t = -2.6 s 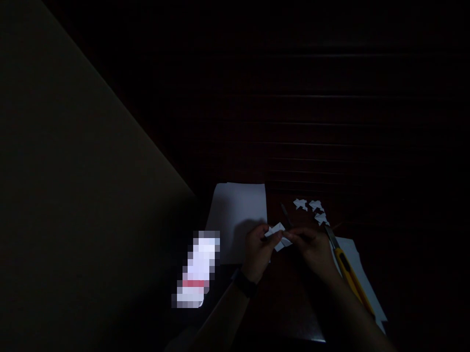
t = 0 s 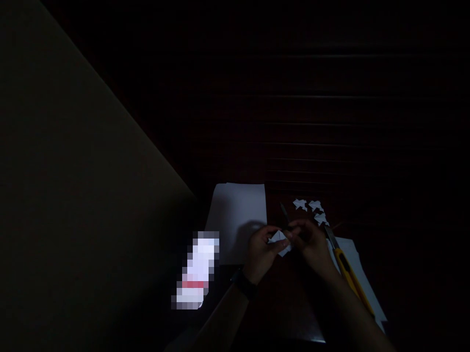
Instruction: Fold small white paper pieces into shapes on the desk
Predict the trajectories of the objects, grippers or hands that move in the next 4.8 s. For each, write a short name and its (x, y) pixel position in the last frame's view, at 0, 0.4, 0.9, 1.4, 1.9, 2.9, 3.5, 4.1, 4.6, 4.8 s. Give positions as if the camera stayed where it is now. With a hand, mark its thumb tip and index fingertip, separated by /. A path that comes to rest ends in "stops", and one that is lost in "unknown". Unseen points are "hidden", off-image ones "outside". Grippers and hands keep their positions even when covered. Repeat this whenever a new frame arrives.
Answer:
white origami paper frog: (281, 242) (283, 246) (280, 245) (277, 239) (285, 247) (277, 234) (277, 229) (274, 227) (276, 226) (278, 225)
left hand: (288, 241)/(282, 230) (284, 236)/(283, 233) (287, 243)/(285, 231) (282, 234)/(282, 233) (284, 234)/(290, 246) (281, 233)/(278, 225) (282, 236)/(276, 224) (279, 234)/(280, 229) stops
right hand: (289, 232)/(291, 227) (291, 232)/(292, 226) (290, 233)/(292, 228) (285, 239)/(287, 225) (286, 239)/(288, 230) (288, 236)/(287, 227) (289, 236)/(284, 236) (289, 241)/(281, 234) (287, 236)/(285, 233) (287, 235)/(284, 228)

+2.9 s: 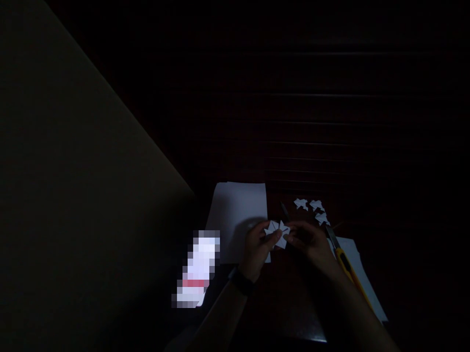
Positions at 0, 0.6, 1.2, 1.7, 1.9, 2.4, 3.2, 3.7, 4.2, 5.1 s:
white origami paper frog: (278, 234) (278, 228) (275, 226) (277, 225) (278, 224) (276, 224) (280, 226) (281, 227) (278, 227) (276, 232)

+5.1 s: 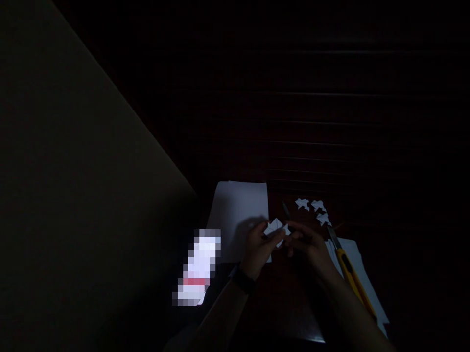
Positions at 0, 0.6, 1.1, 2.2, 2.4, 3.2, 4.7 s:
white origami paper frog: (277, 232) (274, 233) (273, 231) (282, 240) (282, 243) (285, 244) (287, 245)
left hand: (284, 233)/(281, 226) (281, 232)/(277, 227) (279, 230)/(275, 223) (281, 233)/(279, 231) (283, 233)/(282, 236) (282, 232)/(283, 239) (286, 236)/(282, 235)
right hand: (290, 239)/(288, 223) (289, 235)/(291, 226) (289, 234)/(290, 225) (289, 232)/(289, 225) (288, 233)/(291, 227) (288, 240)/(289, 229) (292, 230)/(294, 235)

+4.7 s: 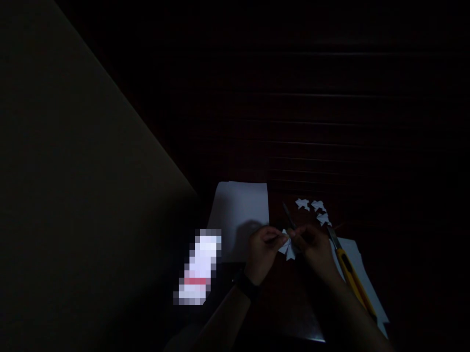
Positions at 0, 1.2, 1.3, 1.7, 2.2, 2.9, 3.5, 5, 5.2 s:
white origami paper frog: (287, 245) (286, 250) (286, 251) (287, 250) (284, 251) (281, 247) (278, 275) (286, 263) (284, 258)
left hand: (286, 236)/(282, 236) (291, 246)/(281, 239) (292, 246)/(281, 239) (292, 245)/(283, 239) (287, 239)/(283, 242) (282, 236)/(279, 239) (282, 265)/(276, 242) (290, 275)/(292, 267) (287, 268)/(286, 265)
right hand: (293, 230)/(294, 235) (292, 236)/(289, 236) (292, 237)/(289, 236) (293, 236)/(290, 230) (293, 234)/(290, 231) (284, 247)/(282, 232) (283, 279)/(285, 248) (292, 263)/(288, 262) (289, 261)/(286, 259)

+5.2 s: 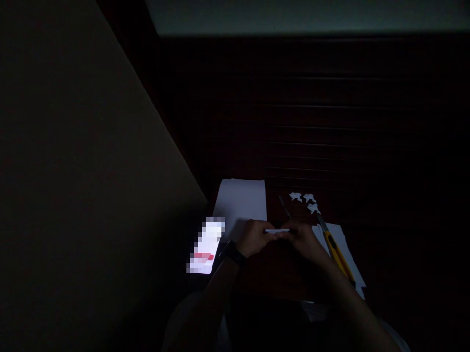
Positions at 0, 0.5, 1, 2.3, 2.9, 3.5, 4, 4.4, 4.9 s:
white origami paper frog: (277, 231) (274, 231) (276, 236) (281, 234) (278, 216) (276, 212) (279, 221) (275, 218) (278, 219)
left hand: (278, 237)/(278, 237) (276, 236)/(273, 236) (275, 238)/(274, 240) (279, 237)/(277, 237) (274, 219)/(280, 215) (277, 215)/(272, 202) (277, 216)/(275, 208) (275, 216)/(272, 214) (275, 219)/(276, 218)
right hand: (281, 233)/(278, 232) (278, 232)/(275, 232) (279, 234)/(276, 237) (281, 227)/(282, 231) (286, 214)/(283, 213) (285, 214)/(285, 210) (286, 215)/(286, 210) (284, 216)/(281, 212) (284, 219)/(280, 219)

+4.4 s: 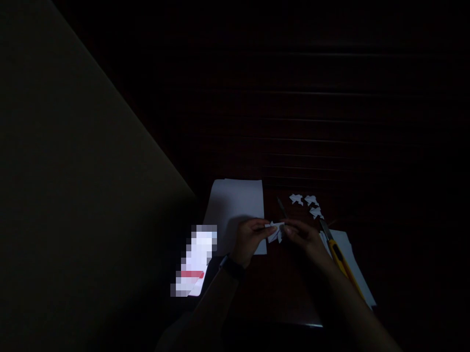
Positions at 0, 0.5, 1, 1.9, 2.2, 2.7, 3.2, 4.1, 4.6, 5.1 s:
white origami paper frog: (275, 231) (280, 232) (277, 224) (281, 228) (281, 229) (282, 233) (282, 228) (281, 223) stops
left hand: (276, 229)/(272, 225) (277, 233)/(277, 231) (275, 231)/(277, 225) (278, 242)/(278, 236) (280, 245)/(280, 239) (282, 248)/(279, 243) (282, 242)/(279, 240) (277, 228)/(280, 227) (278, 230)/(278, 224) (276, 228)/(276, 225)
right hand: (287, 230)/(283, 223) (287, 233)/(282, 231) (287, 235)/(284, 224) (287, 242)/(285, 236) (288, 244)/(285, 238) (288, 248)/(288, 243) (287, 242)/(288, 239) (287, 230)/(287, 229) stops

